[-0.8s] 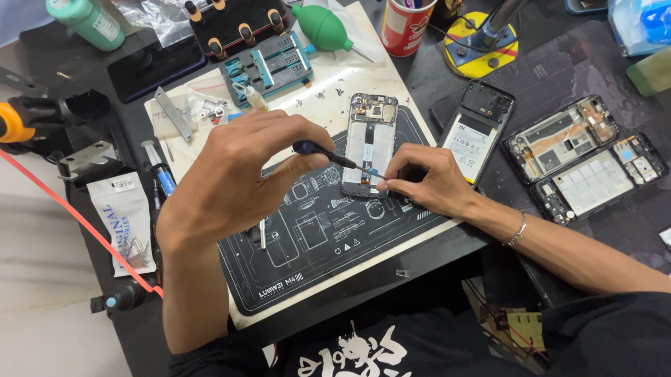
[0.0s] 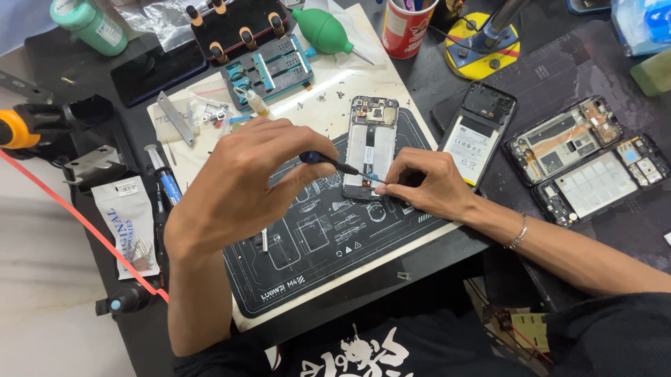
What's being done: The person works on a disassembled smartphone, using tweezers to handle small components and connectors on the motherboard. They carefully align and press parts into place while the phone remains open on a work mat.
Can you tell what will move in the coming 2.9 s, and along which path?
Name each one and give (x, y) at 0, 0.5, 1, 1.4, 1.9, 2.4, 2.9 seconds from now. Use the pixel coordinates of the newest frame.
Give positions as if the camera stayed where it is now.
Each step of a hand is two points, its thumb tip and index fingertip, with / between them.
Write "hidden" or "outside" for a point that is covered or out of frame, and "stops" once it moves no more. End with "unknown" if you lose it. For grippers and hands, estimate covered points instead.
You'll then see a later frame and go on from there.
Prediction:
left hand: (329, 173)/(328, 155) (333, 170)/(325, 152) (332, 175)/(324, 159) (334, 176)/(327, 160) (333, 177)/(327, 158) (335, 177)/(329, 160) (342, 182)/(337, 163)

